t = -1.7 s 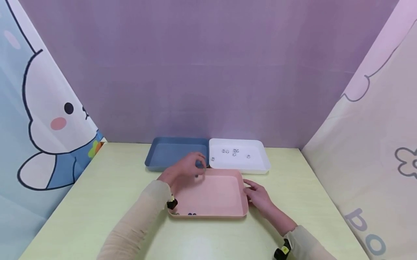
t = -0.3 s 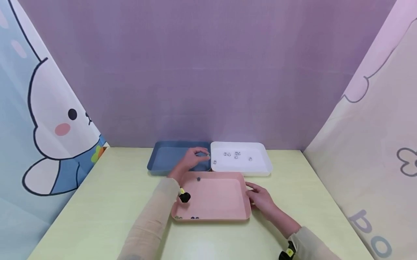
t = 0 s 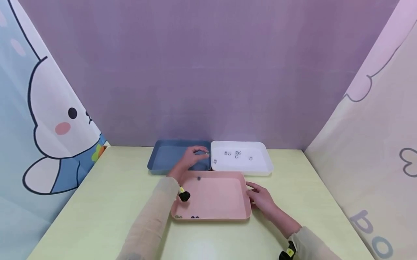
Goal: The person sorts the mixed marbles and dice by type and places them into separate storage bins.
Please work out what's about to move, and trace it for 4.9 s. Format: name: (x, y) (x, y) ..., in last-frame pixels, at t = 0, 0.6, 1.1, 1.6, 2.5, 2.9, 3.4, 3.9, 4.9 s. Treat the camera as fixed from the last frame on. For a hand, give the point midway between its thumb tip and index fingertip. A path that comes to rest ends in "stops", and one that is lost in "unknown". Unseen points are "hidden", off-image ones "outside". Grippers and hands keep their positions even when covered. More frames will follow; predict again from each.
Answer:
green glass marble: (208, 154) (208, 156) (204, 168) hidden hidden hidden hidden hidden hidden
dark green glass marble: (199, 178) (199, 178) (199, 178) (199, 178) (199, 178) (201, 178) (203, 176) (206, 175) (208, 156)
left hand: (207, 154) (208, 156) (208, 156) (206, 166) (198, 174) (196, 172) (196, 175) (206, 176) (207, 157)

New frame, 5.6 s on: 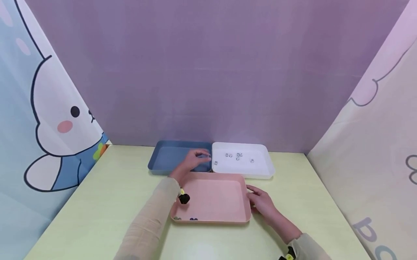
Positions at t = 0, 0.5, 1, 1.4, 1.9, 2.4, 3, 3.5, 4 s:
dark green glass marble: (210, 157) (211, 156) (196, 154) (183, 152) (162, 148) stops
blue glass marble: (192, 219) (192, 219) (192, 219) (192, 219) (192, 219) hidden hidden (209, 200) (212, 178)
left hand: (209, 158) (210, 157) (212, 162) (211, 182) (193, 213) (194, 218) (199, 218) (206, 203) (212, 181)

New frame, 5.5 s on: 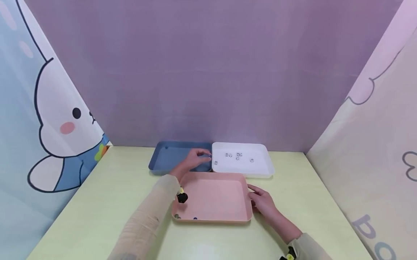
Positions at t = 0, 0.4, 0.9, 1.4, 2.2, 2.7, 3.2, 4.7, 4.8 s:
blue glass marble: (210, 156) (211, 158) (210, 158) (196, 155) (163, 147) stops
blue glass marble: (195, 218) (195, 218) (195, 218) (195, 218) (195, 218) (196, 215) (197, 212) (206, 156) (208, 156)
left hand: (210, 158) (210, 159) (211, 158) (211, 168) (194, 215) (194, 220) (193, 215) (205, 158) (207, 158)

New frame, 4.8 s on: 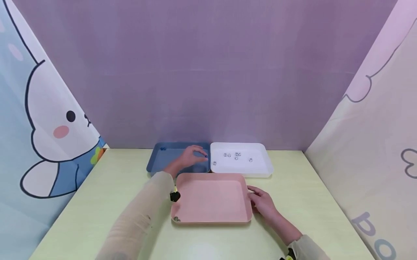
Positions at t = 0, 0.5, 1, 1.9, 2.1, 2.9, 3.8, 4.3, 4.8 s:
blue glass marble: (207, 157) (209, 158) (210, 157) (208, 169) stops
left hand: (206, 158) (209, 160) (209, 158) (209, 163) (210, 169) (191, 208) (181, 215) (180, 213) (186, 203)

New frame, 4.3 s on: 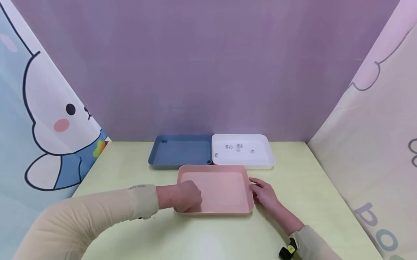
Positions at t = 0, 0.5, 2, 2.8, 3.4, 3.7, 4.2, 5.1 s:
left hand: (181, 206) (187, 196) (205, 150) (209, 148) (210, 148) (209, 148) (211, 152) (196, 194)

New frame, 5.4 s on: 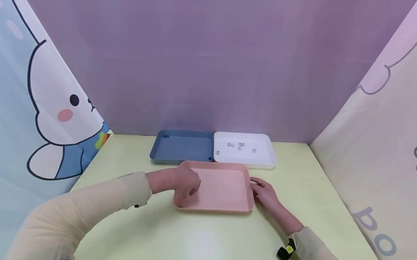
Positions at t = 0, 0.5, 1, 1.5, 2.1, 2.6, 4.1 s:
green glass marble: (180, 206) hidden hidden hidden (203, 167) (208, 148) (212, 148)
left hand: (182, 201) (181, 200) (184, 202) (189, 191) (202, 168) (207, 151) (211, 149)

